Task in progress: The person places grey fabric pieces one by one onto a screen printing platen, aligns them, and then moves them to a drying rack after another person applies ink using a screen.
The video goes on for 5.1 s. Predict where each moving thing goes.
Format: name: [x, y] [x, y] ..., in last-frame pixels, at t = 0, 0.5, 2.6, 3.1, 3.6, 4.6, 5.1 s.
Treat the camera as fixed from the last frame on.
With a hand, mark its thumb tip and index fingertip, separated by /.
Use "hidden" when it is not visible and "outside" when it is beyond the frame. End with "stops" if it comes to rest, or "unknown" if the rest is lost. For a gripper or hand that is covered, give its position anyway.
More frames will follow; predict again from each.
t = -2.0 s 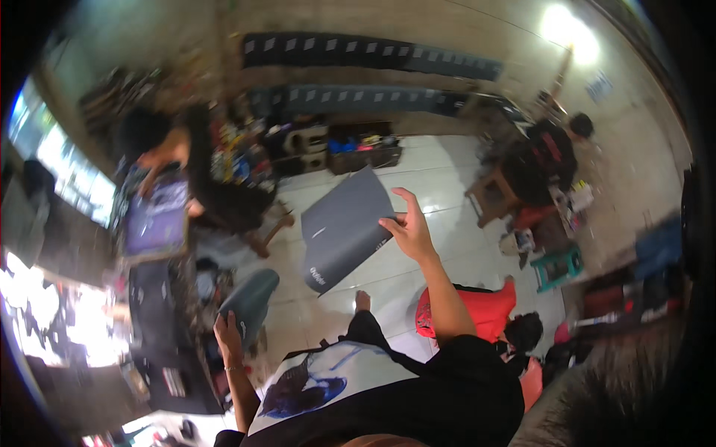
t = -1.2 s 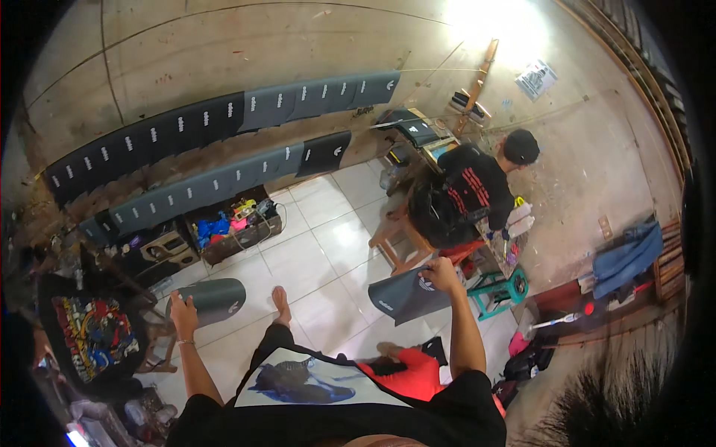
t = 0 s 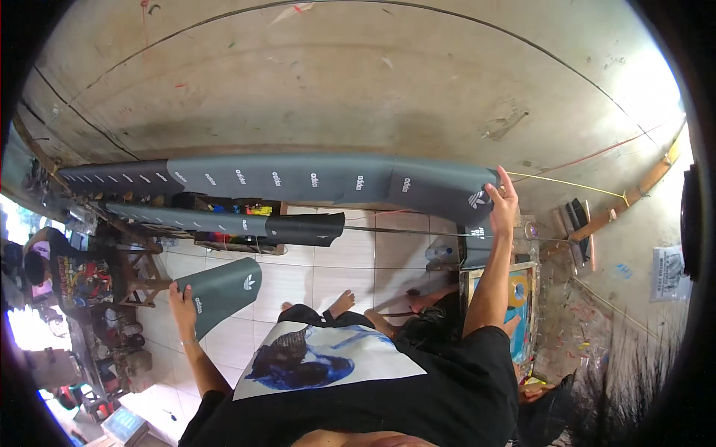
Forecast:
grey printed fabric piece: [442, 190] [433, 174] stops
grey printed fabric piece: [220, 291] [330, 244] hidden hidden hidden hidden hidden
black printed fabric piece: hidden hidden hidden [84, 343] [84, 343] [56, 376] [78, 383]
left hand: [188, 287]/[175, 282] [257, 257]/[259, 241] unknown
right hand: [486, 185]/[497, 167] [438, 239]/[419, 245] [210, 291]/[212, 292] [129, 358]/[131, 358] [110, 350]/[113, 350] [52, 368]/[52, 367] [70, 361]/[74, 366]

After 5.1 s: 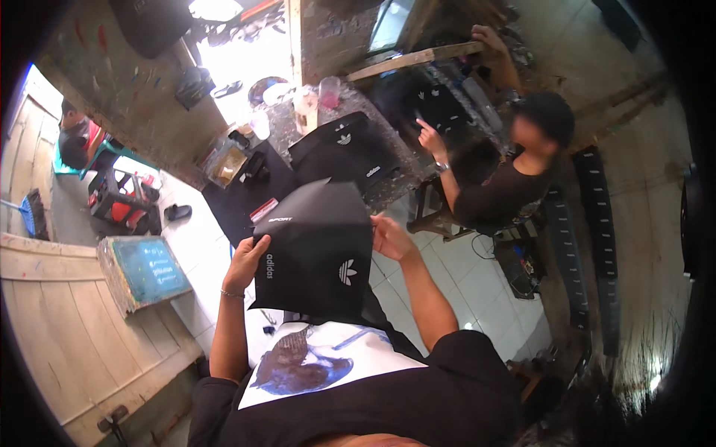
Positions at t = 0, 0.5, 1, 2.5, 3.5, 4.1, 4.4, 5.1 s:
black printed fabric piece: [313, 248] [265, 271] [298, 325] [497, 316] [593, 329] [598, 331] [597, 338] [603, 343]
black printed fabric piece: [347, 151] [347, 151] [336, 169] [542, 373] [612, 368] [628, 358] [623, 351] [610, 352]
left hand: [269, 239]/[277, 244] [248, 291]/[250, 293] [276, 353]/[279, 352] [504, 298]/[506, 292] [601, 318]/[602, 316] [605, 327]/[605, 324] [606, 330]/[606, 328] [613, 338]/[614, 335]
right hand: [381, 208]/[355, 217] [335, 189]/[331, 189] [311, 178]/[304, 182] [547, 382]/[550, 379] [615, 384]/[616, 381] [638, 363]/[639, 361] [628, 365]/[629, 362] [616, 361]/[619, 359]

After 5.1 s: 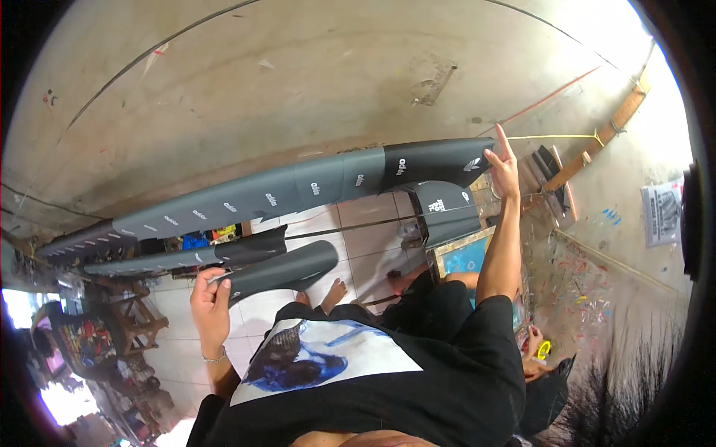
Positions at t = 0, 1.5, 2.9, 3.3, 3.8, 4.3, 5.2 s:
black printed fabric piece: [280, 272] [480, 163] stops
black printed fabric piece: [436, 163] [417, 172] stops
black printed fabric piece: hidden hidden [105, 400] [105, 400] [105, 400] [117, 424] outside
black printed fabric piece: hidden hidden hidden [79, 338] [79, 338] [79, 338] [111, 392]
left hand: [228, 281]/[224, 272] [376, 229]/[374, 210] [257, 403]/[259, 400] [222, 431]/[224, 428] outside [114, 439]/[109, 438] outside
right hand: [487, 153]/[498, 127] [531, 154]/[527, 155] [169, 340]/[173, 340] [135, 388]/[138, 387] [117, 391]/[119, 391] [96, 431]/[97, 432] [101, 382]/[100, 378]

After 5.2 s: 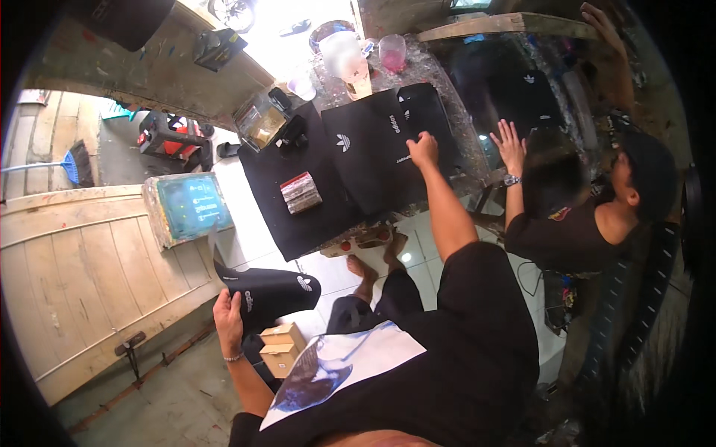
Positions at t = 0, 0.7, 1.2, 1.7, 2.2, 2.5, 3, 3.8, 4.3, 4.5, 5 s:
black printed fabric piece: [268, 293] [271, 294] [289, 315] [329, 271] [464, 333] [538, 356] [578, 348] [623, 306] [635, 315] [636, 305] hidden
black printed fabric piece: [375, 151] [340, 201] [363, 201] [426, 385] [490, 435] [512, 441] hidden hidden hidden hidden hidden
left hand: [239, 291]/[242, 294] [247, 317]/[252, 318] [256, 327]/[261, 329] [312, 280]/[308, 280] [492, 349]/[501, 342] [544, 367]/[546, 362] [593, 341]/[592, 337] [627, 303]/[627, 299] [638, 309]/[640, 304] [653, 313]/[659, 305] unknown
right hand: [410, 140]/[419, 138] [351, 164]/[344, 155] [385, 194]/[378, 186] [460, 377]/[467, 366] [497, 441]/[504, 437] [522, 437]/[521, 436] unknown

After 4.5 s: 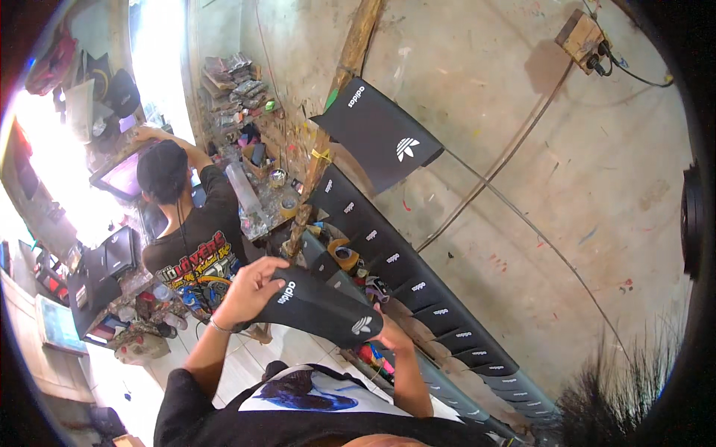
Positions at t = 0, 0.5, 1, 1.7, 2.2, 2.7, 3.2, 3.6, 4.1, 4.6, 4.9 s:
black printed fabric piece: [319, 307] [435, 133] [408, 167] [387, 161] stops
black printed fabric piece: [101, 266] [101, 266] [101, 266] [101, 266] [101, 266] [101, 266] [86, 287] [55, 342] [57, 329] [55, 305] [50, 303]
black printed fabric piece: hidden hidden hidden hidden [118, 256] [118, 256] [118, 256] [118, 256] [118, 256] [118, 256] [112, 282]
left hand: [284, 285]/[287, 268] [383, 99]/[380, 69] [382, 124]/[377, 106] [255, 314]/[251, 311] [188, 432]/[192, 435] [176, 445]/[181, 446] [117, 375]/[120, 375] [88, 350]/[92, 351] [56, 338]/[61, 340] [50, 318]/[54, 319] [48, 329]/[51, 330]
right hand: [380, 301]/[368, 306] [499, 163]/[512, 157] [478, 197]/[485, 195] [470, 167]/[477, 164] [140, 335]/[137, 329] [134, 305]/[140, 297] [103, 318]/[107, 324] [58, 345]/[60, 356] [51, 311]/[52, 314] [72, 280]/[74, 281] [98, 264]/[98, 261]

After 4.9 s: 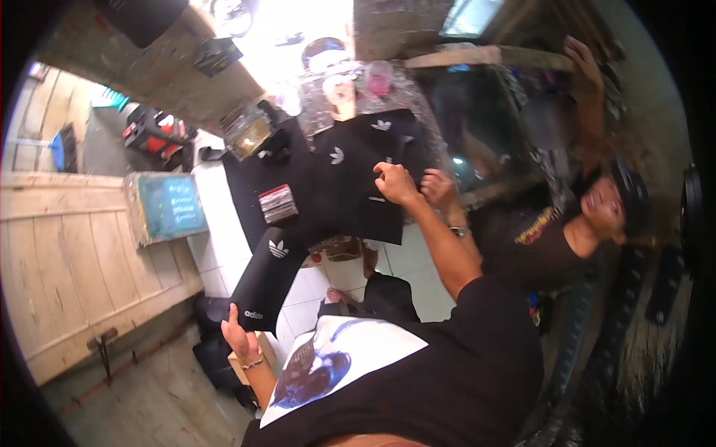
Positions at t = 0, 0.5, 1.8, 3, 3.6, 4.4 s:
black printed fabric piece: [268, 279] [253, 294] [424, 362] [606, 333] [609, 320] [613, 321]
black printed fabric piece: [356, 184] [347, 195] [490, 426] [660, 352] [660, 330] [665, 333]
left hand: [233, 305]/[237, 300] [239, 337]/[239, 332] [423, 333]/[423, 328] [593, 313]/[599, 308] [601, 307]/[605, 302] [610, 307]/[615, 301]
right hand: [377, 178]/[372, 169] [329, 174]/[315, 168] [495, 438]/[507, 432] [651, 368]/[653, 365] [657, 328]/[661, 327] [595, 321]/[589, 320]

